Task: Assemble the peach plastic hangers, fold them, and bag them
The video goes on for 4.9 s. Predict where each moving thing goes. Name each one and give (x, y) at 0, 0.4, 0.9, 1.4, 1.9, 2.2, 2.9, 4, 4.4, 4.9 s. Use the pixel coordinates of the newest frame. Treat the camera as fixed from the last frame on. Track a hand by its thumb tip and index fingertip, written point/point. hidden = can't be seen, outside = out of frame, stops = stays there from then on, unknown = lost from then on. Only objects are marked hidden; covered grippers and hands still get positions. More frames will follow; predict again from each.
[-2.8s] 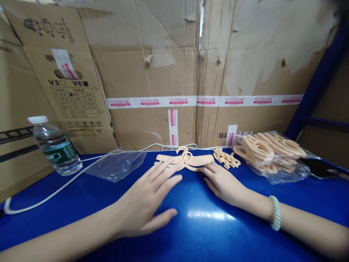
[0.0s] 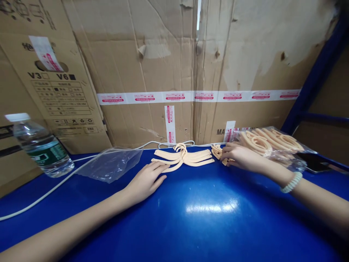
peach plastic hanger: (182, 162) (182, 161) (179, 163) (182, 164) (180, 168) (178, 168) (176, 168) (180, 169) (179, 161) (178, 177)
small peach hanger end hook: hidden hidden (237, 137) (225, 157) (228, 154) (223, 157) (223, 159) (226, 160) (229, 157) (231, 175)
left hand: (165, 175)/(171, 167) (166, 172)/(171, 170) (159, 171)/(166, 169) (161, 177)/(170, 177) (160, 176)/(168, 177) (159, 176)/(166, 176) (159, 176)/(165, 176) (160, 178)/(170, 173) (162, 181)/(170, 175) (156, 181)/(161, 182)
right hand: (225, 162)/(222, 165) (222, 156)/(221, 160) (234, 139)/(233, 140) (219, 159)/(223, 161) (219, 161)/(220, 165) (216, 166)/(215, 169) (216, 168)/(219, 172) (216, 170)/(222, 173) (219, 164)/(219, 163) (232, 174)/(230, 174)

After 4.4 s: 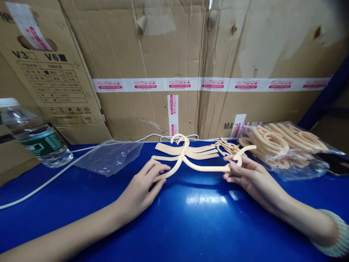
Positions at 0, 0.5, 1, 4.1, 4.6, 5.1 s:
peach plastic hanger: (182, 156) (181, 175) (182, 173) (179, 172) stops
small peach hanger end hook: (240, 155) (241, 175) (237, 180) (233, 177) (236, 176) (236, 176)
left hand: (162, 178)/(171, 172) (155, 178)/(161, 179) (157, 178)/(163, 182) unknown
right hand: (228, 162)/(227, 161) (241, 174)/(239, 173) (236, 175)/(241, 180) (232, 170)/(230, 173) (233, 164)/(225, 161) (227, 166)/(219, 166)

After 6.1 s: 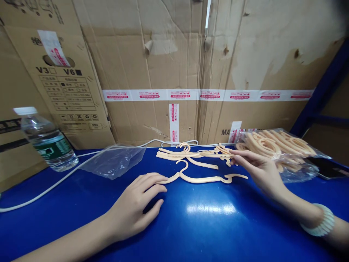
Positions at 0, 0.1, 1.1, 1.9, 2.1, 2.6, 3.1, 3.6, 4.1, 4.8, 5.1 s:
peach plastic hanger: (187, 154) (187, 154) (181, 158) (184, 165) (183, 165) (183, 165) (183, 166) (184, 167) (183, 167) (184, 170) (186, 171)
small peach hanger end hook: hidden hidden hidden hidden (230, 156) (235, 155) (230, 147) (239, 158) (236, 162) (230, 164) (232, 165)
left hand: (158, 197)/(168, 193) (158, 196)/(168, 192) (154, 182)/(162, 179) (157, 185)/(161, 182) stops
right hand: (233, 157)/(229, 153) (235, 156)/(232, 153) (231, 179)/(232, 183) (231, 170)/(224, 171) (232, 168)/(226, 169) (240, 154)/(233, 151) (231, 161)/(231, 153) (227, 175)/(235, 173) (226, 173)/(226, 177) (226, 176)/(230, 181) (225, 174)/(232, 178)

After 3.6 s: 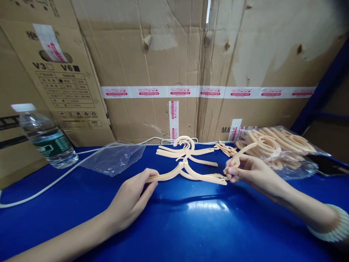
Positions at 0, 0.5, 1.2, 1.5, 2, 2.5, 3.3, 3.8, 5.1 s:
peach plastic hanger: (183, 164) (183, 165) (184, 167) (185, 168) (185, 169) (185, 168) (182, 160) (183, 162) (181, 172)
small peach hanger end hook: (239, 155) (236, 159) (230, 161) (232, 162) (231, 162) (233, 157) (237, 156) (243, 151) (231, 174)
right hand: (227, 172)/(235, 171) (225, 170)/(225, 174) (225, 173)/(230, 178) (225, 171)/(231, 175) (226, 174)/(233, 176) (226, 170)/(232, 174) (226, 168)/(228, 169) (235, 155)/(233, 155) (236, 176)/(237, 174)

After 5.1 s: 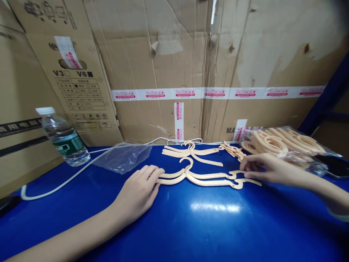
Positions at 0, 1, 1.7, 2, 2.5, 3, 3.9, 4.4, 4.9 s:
peach plastic hanger: (190, 154) (190, 154) (190, 154) (190, 154) (190, 154) (191, 156) (192, 169) (189, 175) (188, 175)
left hand: (158, 181)/(164, 176) (163, 181)/(167, 177) (162, 178)/(168, 176) (163, 180)/(170, 176) (165, 186)/(172, 185) (164, 187)/(173, 187) (169, 188)/(177, 177) (169, 188)/(178, 185) (169, 188)/(178, 186)
right hand: (241, 175)/(242, 173) (237, 189)/(236, 181) (240, 177)/(244, 179) (239, 174)/(243, 175) (229, 160)/(224, 154) (215, 162)/(216, 163) (224, 190)/(230, 186) (242, 153)/(240, 155) (219, 149)/(218, 148)

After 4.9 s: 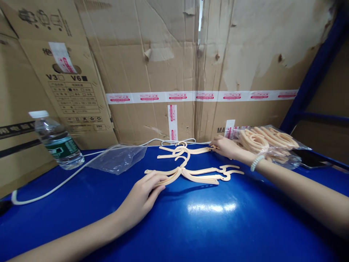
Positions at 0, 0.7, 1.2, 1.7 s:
small peach hanger end hook: (215, 145) (222, 138) (220, 146) (223, 154)
right hand: (211, 148)/(210, 147) (222, 135)/(219, 137) (214, 157)/(221, 150) (216, 166)/(219, 169)

